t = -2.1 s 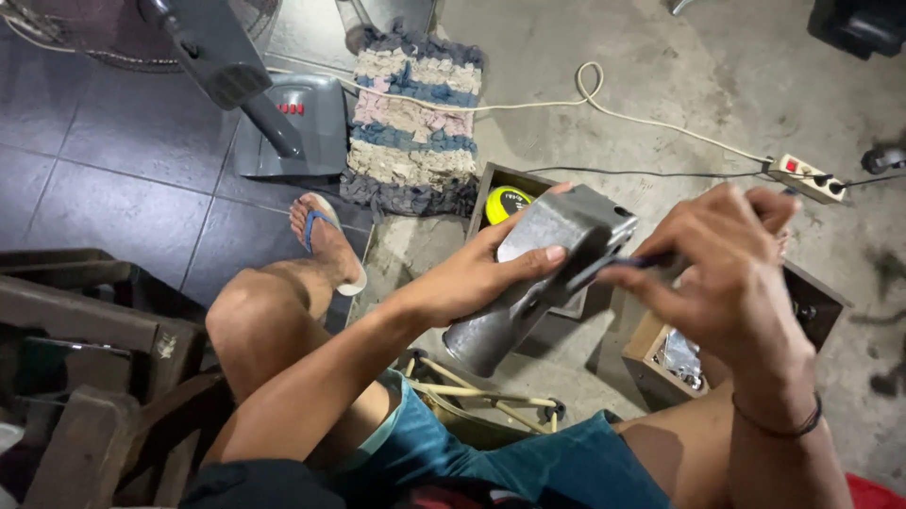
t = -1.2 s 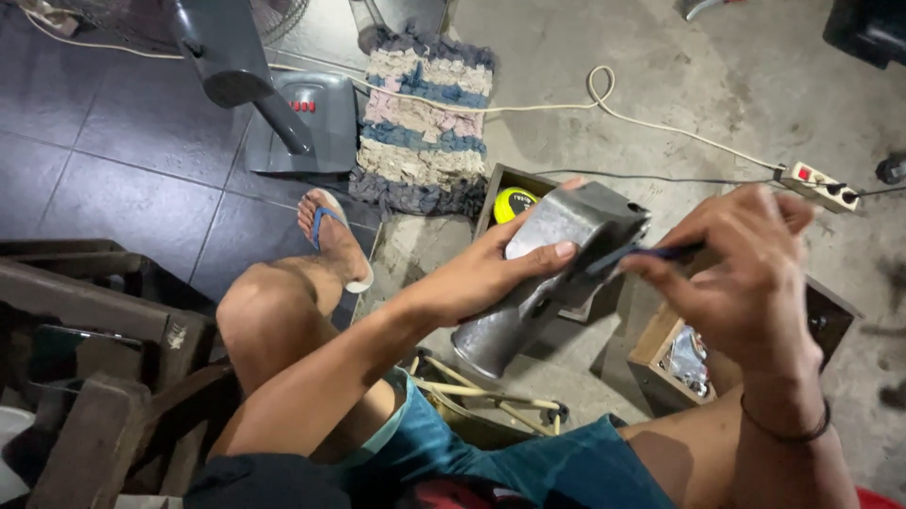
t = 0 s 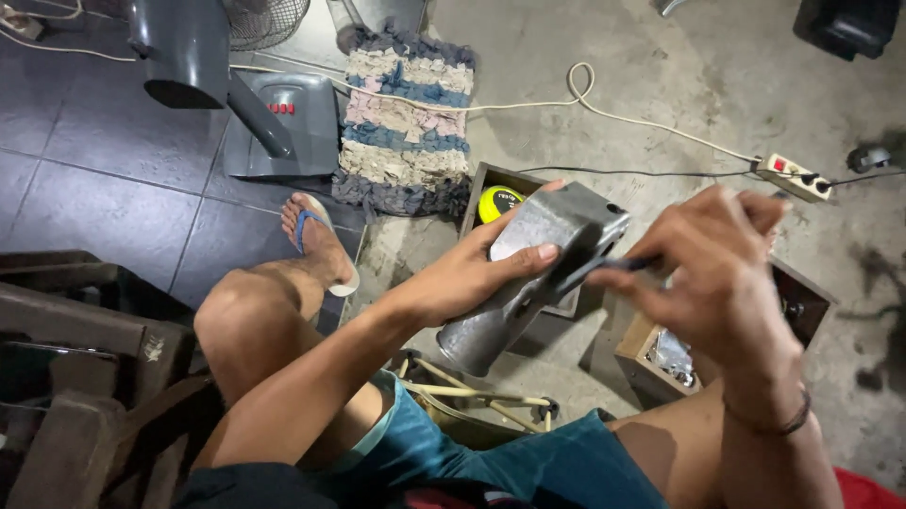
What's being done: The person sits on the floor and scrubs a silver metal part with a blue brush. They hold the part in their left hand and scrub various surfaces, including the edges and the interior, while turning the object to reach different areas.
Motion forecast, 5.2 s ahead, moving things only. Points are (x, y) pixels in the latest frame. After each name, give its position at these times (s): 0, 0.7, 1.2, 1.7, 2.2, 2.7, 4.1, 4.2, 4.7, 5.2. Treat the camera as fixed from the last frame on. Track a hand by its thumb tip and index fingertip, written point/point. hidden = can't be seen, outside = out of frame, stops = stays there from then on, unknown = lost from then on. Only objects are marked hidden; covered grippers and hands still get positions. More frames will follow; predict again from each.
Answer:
silver metal housing: (534, 276) (533, 272) (532, 272) (535, 264) (535, 260) (529, 261) (497, 249) (498, 253) (511, 248) (511, 256)
blue brush: (648, 262) (626, 278) (614, 286) (638, 263) (660, 243) (662, 238) (627, 228) (597, 253) (629, 239) (646, 233)
left hand: (548, 250)/(560, 185) (546, 247)/(560, 180) (545, 245)/(560, 186) (542, 237)/(548, 181) (541, 235)/(544, 169) (538, 234)/(547, 163) (498, 232)/(507, 143) (496, 235)/(510, 145) (508, 233)/(514, 145) (514, 241)/(521, 144)
right hand: (594, 283)/(636, 264) (580, 301)/(600, 277) (555, 307)/(596, 286) (573, 280)/(619, 266) (596, 257)/(645, 243) (603, 254)/(652, 238) (568, 244)/(620, 229) (538, 267)/(584, 254) (568, 257)/(613, 240) (593, 241)/(644, 233)

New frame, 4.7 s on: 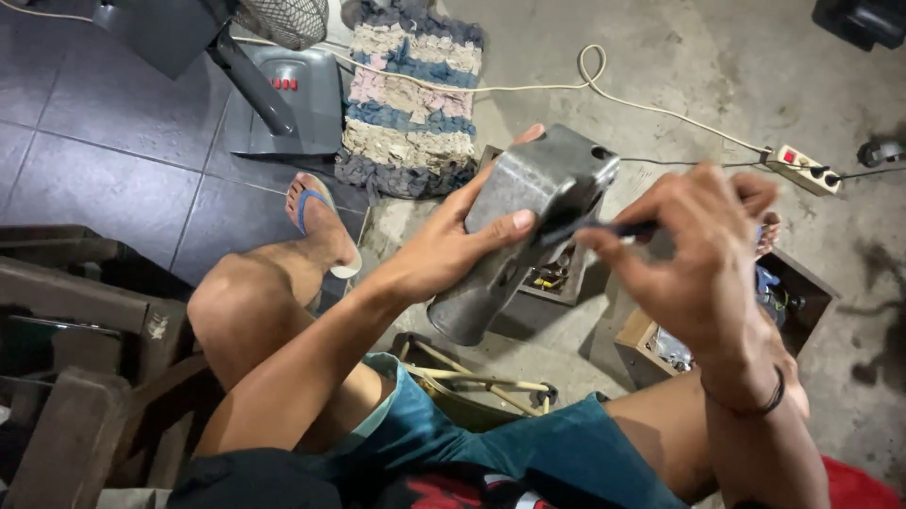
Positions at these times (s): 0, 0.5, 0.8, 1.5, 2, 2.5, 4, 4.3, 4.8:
silver metal housing: (524, 235) (525, 242) (520, 241) (515, 250) (512, 255) (500, 257) (509, 259) (511, 259) (514, 253)
blue brush: (644, 228) (662, 222) (645, 231) (635, 236) (610, 258) (610, 248) (600, 267) (601, 266) (617, 254)
left hand: (524, 219)/(529, 128) (530, 228)/(538, 127) (527, 231)/(538, 131) (528, 232)/(543, 141) (523, 239)/(542, 151) (513, 236)/(528, 152) (524, 237)/(545, 155) (526, 237)/(545, 154) (532, 237)/(547, 146)
right hand: (581, 245)/(626, 228) (607, 229)/(659, 222) (586, 247)/(638, 227) (585, 251)/(629, 231) (550, 280)/(598, 254) (551, 276)/(595, 248) (548, 286)/(589, 265) (550, 279)/(589, 267) (561, 275)/(609, 251)

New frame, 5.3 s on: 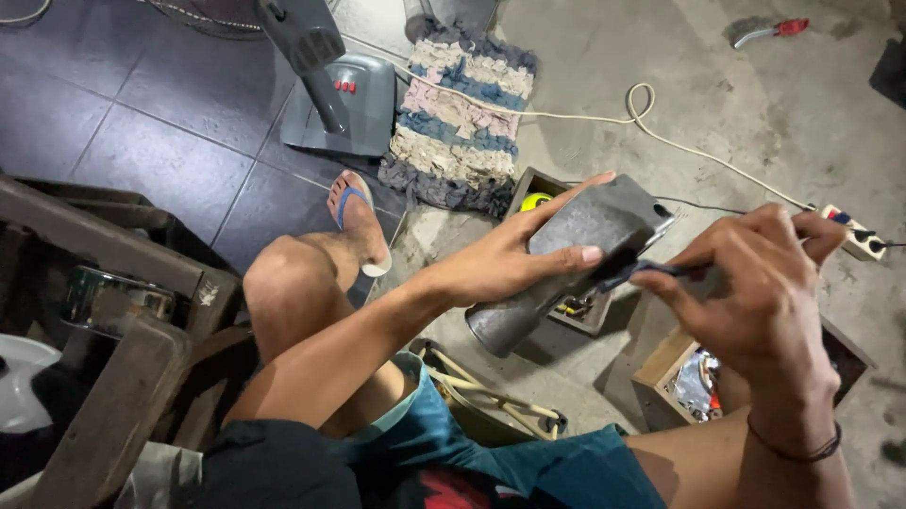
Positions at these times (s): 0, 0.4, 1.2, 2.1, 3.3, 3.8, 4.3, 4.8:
silver metal housing: (569, 267) (573, 266) (574, 264) (574, 272) (602, 261) (607, 257) stops
blue brush: (694, 270) (662, 291) (703, 265) (698, 270) (741, 274) (730, 282) (710, 291) (711, 297)
left hand: (591, 253)/(611, 172) (594, 257)/(615, 172) (594, 250)/(615, 166) (598, 264)/(620, 177) (616, 308)/(617, 185) (612, 293)/(612, 190) (619, 291)/(617, 186) (620, 301)/(622, 191)
right hand: (632, 278)/(683, 271) (606, 303)/(657, 285) (641, 275)/(697, 264) (640, 274)/(688, 271) (690, 249)/(703, 245) (676, 264)/(682, 264) (658, 284)/(673, 279) (652, 290)/(662, 278)

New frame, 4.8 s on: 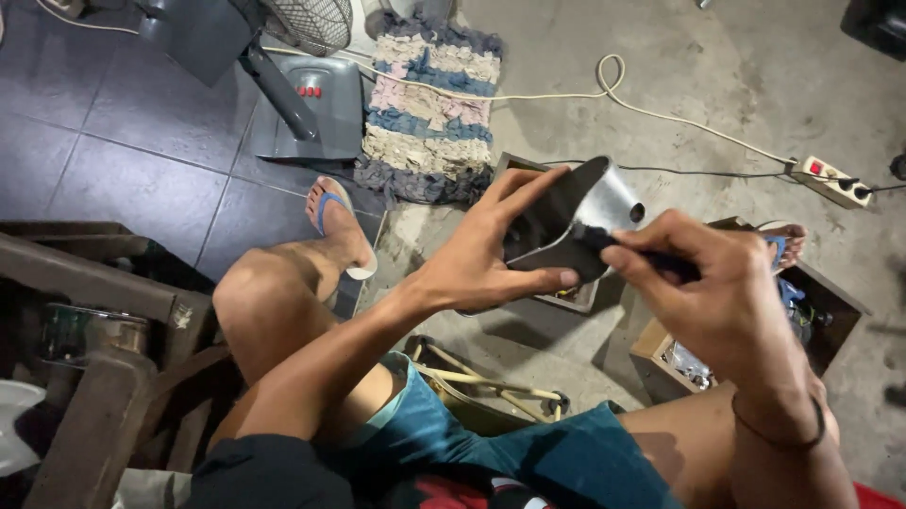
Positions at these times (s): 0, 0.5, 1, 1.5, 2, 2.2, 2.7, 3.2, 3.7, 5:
silver metal housing: (563, 233) (562, 233) (562, 229) (566, 233) (566, 232) (563, 233) (553, 237) (562, 237) (559, 243) (553, 257)
blue brush: (668, 263) (685, 250) (695, 238) (687, 256) (685, 252) (679, 235) (658, 237) (666, 239) (667, 253) (664, 248)
left hand: (572, 279)/(569, 166) (566, 277)/(562, 165) (568, 276)/(560, 161) (567, 281)/(565, 165) (569, 282)/(567, 162) (568, 280)/(558, 158) (568, 288)/(555, 165) (571, 301)/(565, 186) (572, 311)/(568, 186) (562, 312)/(572, 188)
right hand: (610, 263)/(619, 250) (631, 236)/(634, 235) (644, 221)/(656, 220) (635, 250)/(643, 250) (631, 241)/(646, 238) (637, 234)/(645, 223) (614, 248)/(632, 238) (606, 252)/(630, 238) (602, 259)/(621, 251) (609, 233)/(638, 258)

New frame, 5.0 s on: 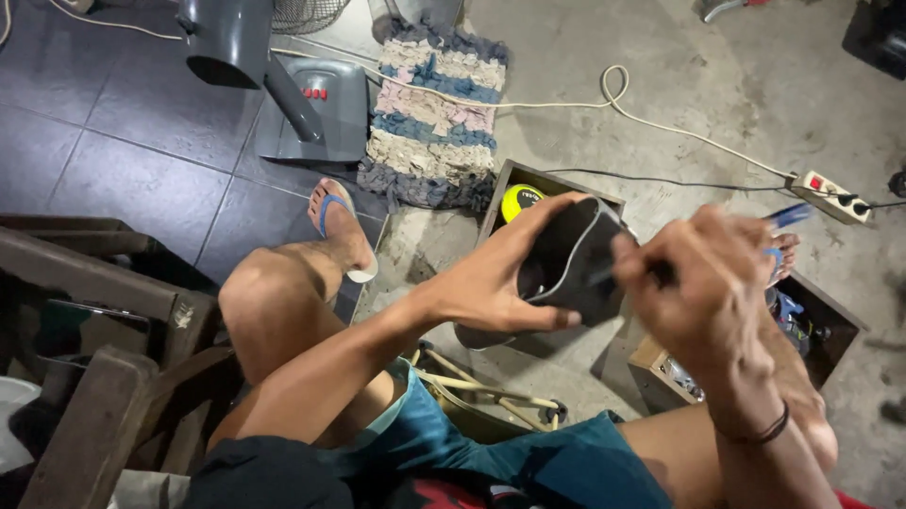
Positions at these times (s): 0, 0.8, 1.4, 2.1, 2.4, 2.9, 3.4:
blue brush: (674, 260) (683, 256) (705, 232) (693, 249) (693, 243) (672, 261) (681, 261)
left hand: (571, 322)/(584, 198) (579, 323)/(591, 193) (584, 311)/(590, 182) (572, 324)/(591, 197) (575, 327)/(586, 200) (581, 346)/(599, 220) (576, 327)/(587, 198)
right hand: (619, 243)/(647, 269) (627, 235)/(658, 277) (665, 203)/(688, 246) (645, 241)/(664, 293) (650, 235)/(670, 285) (619, 243)/(642, 291) (636, 243)/(660, 290)

